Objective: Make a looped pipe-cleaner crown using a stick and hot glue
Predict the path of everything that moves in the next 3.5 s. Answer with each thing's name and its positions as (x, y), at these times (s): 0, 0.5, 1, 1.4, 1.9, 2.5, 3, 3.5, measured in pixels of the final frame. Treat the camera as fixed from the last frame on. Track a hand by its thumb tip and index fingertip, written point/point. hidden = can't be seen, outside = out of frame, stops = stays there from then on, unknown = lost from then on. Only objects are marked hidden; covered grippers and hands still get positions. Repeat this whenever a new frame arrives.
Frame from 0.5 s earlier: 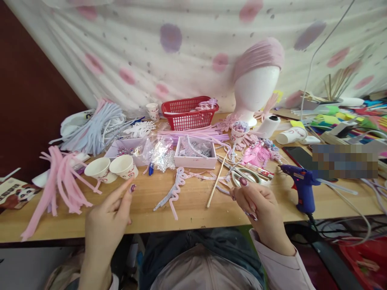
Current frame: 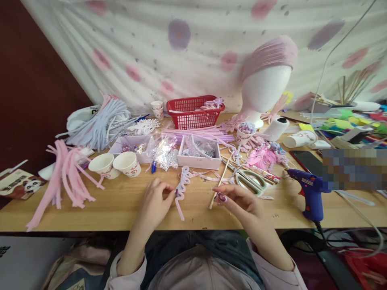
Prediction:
looped pink and blue pipe-cleaner piece: (181, 188) (207, 188) (210, 193) (208, 193) (215, 193) (209, 196) (204, 204) (202, 205)
left hand: (174, 189)/(174, 193) (192, 199)/(188, 184) (191, 211)/(176, 180) (197, 225)/(187, 187) (207, 232)/(195, 196) (206, 201)/(207, 205) (205, 204)/(207, 214) (205, 205)/(206, 212)
right hand: (219, 195)/(214, 190) (205, 198)/(201, 205) (212, 198)/(213, 208) (213, 198)/(210, 208) (214, 199)/(214, 209) (209, 209)/(210, 218) (215, 208)/(210, 205) (217, 205)/(222, 204)

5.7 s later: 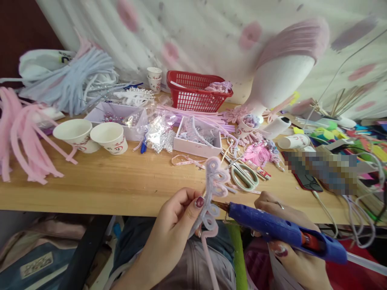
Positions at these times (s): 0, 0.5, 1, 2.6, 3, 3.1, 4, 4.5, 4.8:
looped pink and blue pipe-cleaner piece: (210, 201) (211, 201) (210, 199) (213, 199) (207, 197) (208, 196) (210, 196) (205, 189) (207, 194)
blue hot glue gun: (287, 233) (289, 231) (289, 237) hidden hidden (311, 195) (306, 196) stops
left hand: (205, 194)/(205, 207) (207, 194)/(207, 208) (205, 193)/(205, 208) (205, 197)/(203, 205) (203, 191)/(202, 205) (205, 191)/(202, 205) (207, 192)/(206, 204) (201, 189)/(199, 196) (205, 194)/(200, 199)
right hand: (275, 244)/(265, 242) (270, 240)/(260, 237) (258, 243)/(261, 240) unknown

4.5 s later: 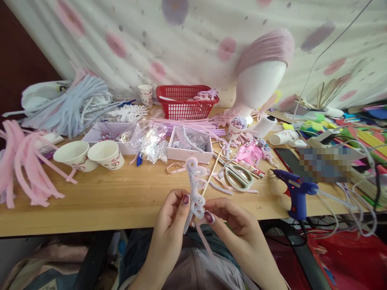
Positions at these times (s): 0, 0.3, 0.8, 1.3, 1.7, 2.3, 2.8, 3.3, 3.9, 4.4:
looped pink and blue pipe-cleaner piece: (197, 193) (198, 198) (198, 196) (198, 196) (197, 197) (197, 193) (195, 191) (194, 191) (190, 192) (182, 191)
left hand: (191, 194)/(193, 201) (194, 198)/(193, 204) (194, 198)/(192, 205) (193, 199)/(191, 209) (194, 201)/(191, 212) (192, 201)/(189, 213) (194, 205)/(190, 208) (190, 202)/(186, 200) (194, 200)/(188, 200) (182, 199)/(178, 200)
right hand: (205, 214)/(200, 210) (203, 219)/(198, 215) (209, 209)/(206, 207) (210, 208)/(205, 209) (210, 213)/(202, 212) (209, 209)/(201, 209) (207, 207)/(203, 205) (203, 206)/(201, 201) (226, 185)/(219, 183) (219, 178)/(212, 178)

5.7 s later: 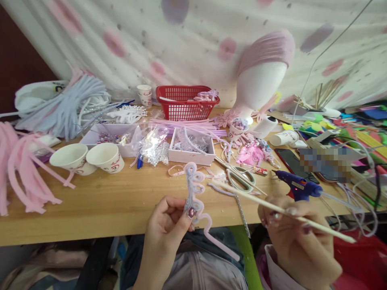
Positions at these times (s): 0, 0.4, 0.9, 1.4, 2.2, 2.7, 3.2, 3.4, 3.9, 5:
looped pink and blue pipe-cleaner piece: (194, 198) (195, 200) (193, 198) (192, 199) (191, 200) (191, 199) (168, 194) (138, 191) (166, 197) (186, 197)
wooden stick: (281, 210) (260, 216) (253, 214) (247, 211) (242, 208) (230, 201) (252, 181) (222, 179) (212, 177) (212, 177)
left hand: (195, 205)/(187, 209) (197, 209)/(187, 213) (194, 207)/(184, 209) (190, 211)/(183, 211) (190, 211)/(181, 212) (192, 209)/(182, 212) (169, 202)/(160, 201) (143, 199)/(131, 199) (168, 205)/(157, 206) (187, 209)/(176, 212)
right hand: (297, 218)/(286, 215) (264, 215)/(261, 214) (257, 214)/(254, 213) (255, 211)/(250, 208) (250, 203)/(245, 206) (237, 188)/(241, 209) (257, 165)/(262, 187) (228, 167)/(232, 184) (213, 180)/(215, 194) (201, 208)/(189, 208)

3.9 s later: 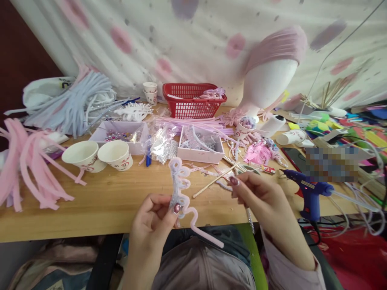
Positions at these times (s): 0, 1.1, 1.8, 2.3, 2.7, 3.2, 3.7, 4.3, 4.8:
looped pink and blue pipe-cleaner piece: (180, 195) (200, 195) (199, 194) (199, 191) (199, 190) (200, 190) (206, 197) stops
left hand: (183, 203)/(171, 204) (202, 207)/(190, 209) (199, 206)/(192, 207) (196, 202)/(190, 205) (198, 201)/(193, 200) (202, 203)/(192, 204) (207, 212)/(196, 213) stops
right hand: (226, 179)/(227, 192) (214, 206)/(204, 206) (210, 209)/(206, 205) (208, 210)/(207, 198) (211, 207)/(207, 203) (212, 205)/(208, 195) (221, 210)/(209, 211) stops

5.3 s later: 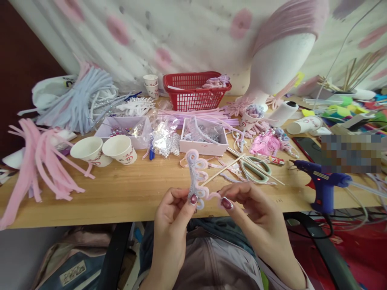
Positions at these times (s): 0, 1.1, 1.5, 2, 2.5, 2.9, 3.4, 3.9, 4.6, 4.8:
looped pink and blue pipe-cleaner piece: (197, 184) (198, 188) (190, 184) (186, 177) (193, 175) (208, 167) (205, 163) (202, 168) (205, 174) (201, 176)
left hand: (196, 196)/(190, 196) (205, 196)/(196, 192) (198, 192)/(187, 187) (191, 186)/(172, 192) (199, 189)/(196, 186) (213, 188)/(220, 187) (200, 187)/(214, 184) (201, 188)/(211, 191) (210, 199)/(214, 197) (210, 196)/(208, 202)
right hand: (222, 198)/(226, 198) (253, 186)/(263, 194) (270, 178)/(265, 178) (264, 183)/(258, 185) (255, 189)/(245, 186) (237, 192)/(222, 190) (234, 200)/(219, 189) (231, 199)/(217, 192) (225, 205)/(219, 199) (223, 207)/(218, 199)

